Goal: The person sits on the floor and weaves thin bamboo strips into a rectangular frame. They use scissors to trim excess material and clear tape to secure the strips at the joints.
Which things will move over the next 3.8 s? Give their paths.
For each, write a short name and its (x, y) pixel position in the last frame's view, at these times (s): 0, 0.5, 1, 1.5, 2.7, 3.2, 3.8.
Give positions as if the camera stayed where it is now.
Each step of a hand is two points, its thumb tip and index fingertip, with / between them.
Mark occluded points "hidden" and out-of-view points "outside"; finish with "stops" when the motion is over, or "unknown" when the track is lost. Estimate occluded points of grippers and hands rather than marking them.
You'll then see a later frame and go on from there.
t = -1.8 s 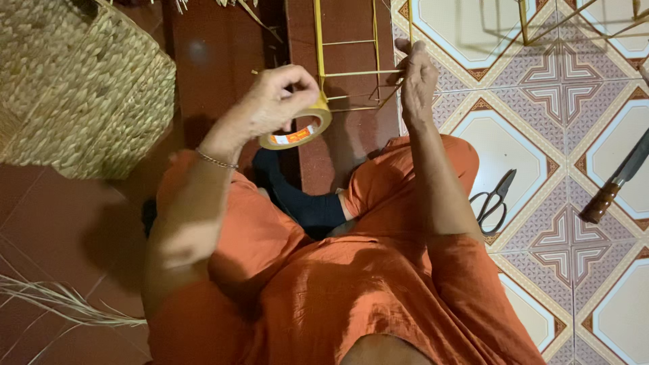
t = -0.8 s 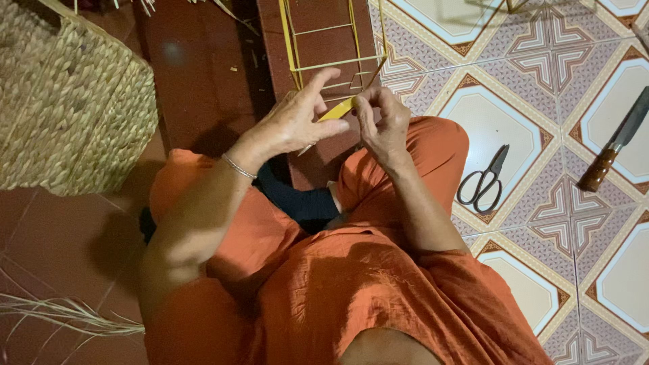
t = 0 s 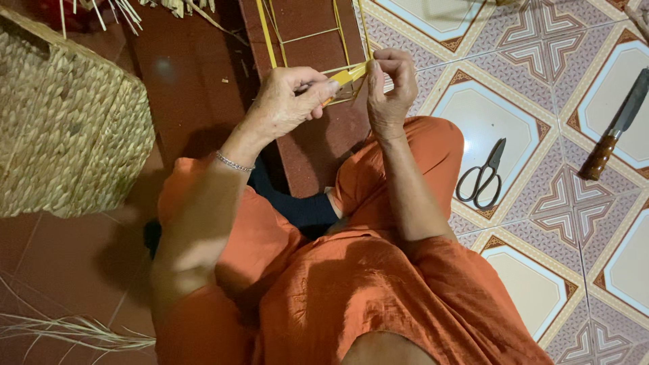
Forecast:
roll of yellow tape: (327, 89) (310, 98) (249, 104) hidden hidden hidden hidden
rectangular frame of thin yellow rods: (314, 35) (311, 39) (310, 44) (310, 40) (248, 16) (260, 18) (259, 47)
left hand: (333, 87)/(332, 92) (317, 92)/(318, 91) (267, 79)/(247, 84) (280, 79)/(257, 66) (314, 106)/(307, 112) (338, 100)/(335, 91) (361, 87)/(357, 82)
right hand: (374, 62)/(379, 67) (371, 63)/(385, 49) (368, 57)/(379, 55) (366, 61)/(362, 60) (365, 68)/(367, 67) (374, 75)/(372, 56) (364, 83)/(355, 74)

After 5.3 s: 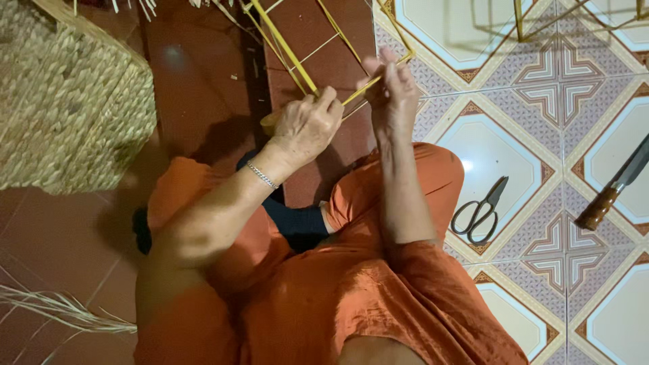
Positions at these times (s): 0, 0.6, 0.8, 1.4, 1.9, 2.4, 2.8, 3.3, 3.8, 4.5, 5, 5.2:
roll of yellow tape: (274, 122) (278, 122) (280, 125) (305, 126) (326, 127) (313, 142) (318, 141) (327, 130) (326, 131) (326, 140) stops
rectangular frame of thin yellow rods: (324, 35) (322, 22) (317, 18) (323, 9) (332, 32) (341, 49) (338, 56) (334, 59) (342, 66) (349, 65) stops
black scissors: (481, 212) (481, 212) (481, 212) (481, 212) (481, 212) (481, 212) (481, 212) (478, 209) (495, 178) (368, 151) (370, 146) (365, 146)
left hand: (334, 110)/(329, 111) (335, 113)/(332, 112) (340, 112)/(333, 116) (349, 125)/(349, 91) (341, 135)/(336, 106) (346, 115)/(343, 117) (343, 117)/(340, 116) (340, 113)/(338, 111) (340, 111)/(337, 114) stops
right hand: (391, 64)/(385, 52) (408, 65)/(395, 60) (381, 77)/(370, 70) (371, 94)/(364, 100) (384, 80)/(376, 85) (377, 80)/(377, 64) (485, 161)/(482, 163) (474, 216)/(491, 214) (511, 185)/(483, 163) (382, 155)/(366, 140) (382, 149)/(369, 140) (376, 147)/(366, 137)

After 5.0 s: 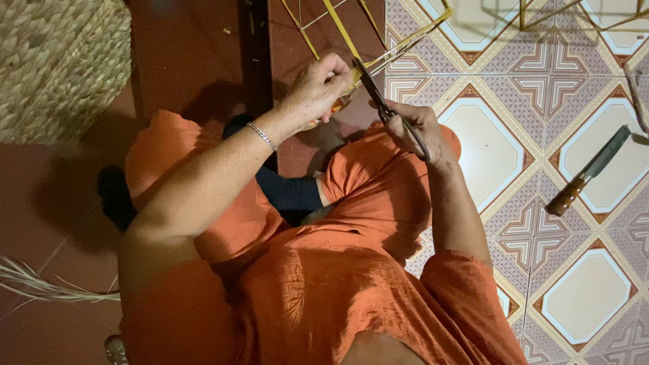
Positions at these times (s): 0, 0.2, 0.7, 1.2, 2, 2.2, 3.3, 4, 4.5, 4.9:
roll of yellow tape: (331, 105) (332, 106) (343, 102) (347, 110) (353, 51) (316, 14) (306, 2) (301, 33) outside outside
rectangular frame of thin yellow rods: (365, 25) (366, 26) (362, 33) (362, 33) (379, 52) (369, 39) (404, 4) stops
black scissors: (387, 109) (386, 108) (406, 146) (496, 158) (517, 194) (517, 194) (517, 194) (517, 194) hidden hidden
left hand: (350, 75)/(345, 80) (349, 76)/(345, 79) (360, 100)/(355, 100) (355, 106)/(353, 105) outside outside outside (310, 69)/outside outside outside
right hand: (388, 118)/(376, 108) (384, 115)/(373, 105) (395, 155)/(392, 118) (474, 161)/(506, 156) (391, 111)/(388, 98) (425, 93)/(405, 99) (343, 9)/outside outside outside outside

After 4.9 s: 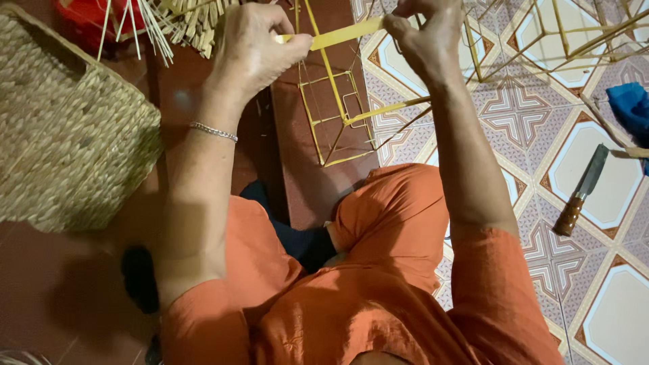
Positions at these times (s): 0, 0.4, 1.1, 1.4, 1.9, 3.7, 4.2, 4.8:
roll of yellow tape: (286, 45) (294, 27) (292, 52) (291, 64) (289, 79) (306, 87) (319, 66) (306, 98)
rectangular frame of thin yellow rods: (363, 79) (363, 72) (370, 73) (366, 70) (368, 71) (363, 52) (361, 62) (374, 77)
black scissors: hidden hidden hidden hidden hidden hidden (486, 198) (474, 204)
left hand: (300, 37)/(290, 38) (304, 23)/(289, 21) (312, 27)/(320, 22) (323, 29)/(321, 29) (323, 35)/(322, 35) (317, 36)/(308, 45) (308, 47)/(286, 7) (308, 61)/(305, 65)
right hand: (391, 20)/(397, 14) (390, 14)/(397, 14) (391, 19)/(400, 15) (381, 20)/(377, 22) (366, 32)/(373, 24) (474, 52)/(467, 64) (460, 221)/(481, 217) (469, 214)/(488, 210)

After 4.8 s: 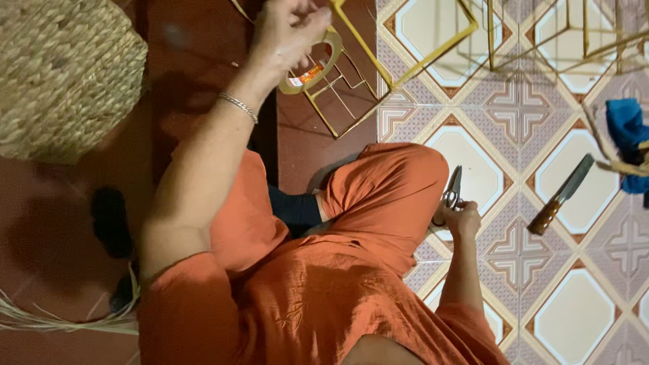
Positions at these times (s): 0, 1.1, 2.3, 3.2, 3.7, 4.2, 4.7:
roll of yellow tape: (310, 61) (318, 67) (320, 80) (351, 115) (305, 65) (281, 60) (259, 55)
rectangular frame of thin yellow rods: (385, 51) (360, 49) (355, 45) (355, 45) (347, 67) (330, 79) (337, 69)
black scissors: (450, 198) (310, 70) (343, 25) (459, 186) (469, 161) stops
left hand: (319, 20)/(314, 24) (337, 19)/(333, 27) (330, 58)/(336, 56) (362, 112)/(355, 117) (304, 20)/(311, 21) unknown
right hand: (444, 207)/(461, 204) (387, 33)/(394, 75) outside/(395, 23) (444, 193)/(459, 192) (383, 111)/(392, 92) (402, 106)/(394, 111) (396, 104)/(398, 101)

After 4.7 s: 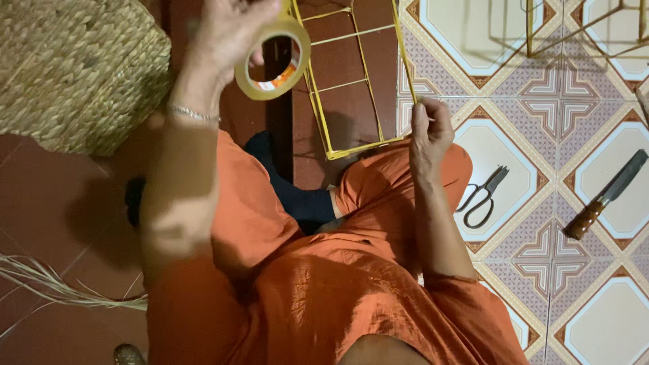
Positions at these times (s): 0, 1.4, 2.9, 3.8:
roll of yellow tape: (273, 59) (291, 67) hidden (253, 53)
left hand: (276, 4)/(278, 8) (282, 54)/(289, 49) (310, 28)/(291, 29) (316, 41)/(307, 33)
right hand: (421, 103)/(424, 100) (394, 22)/(401, 24) (401, 11)/(412, 14) (392, 24)/(393, 22)

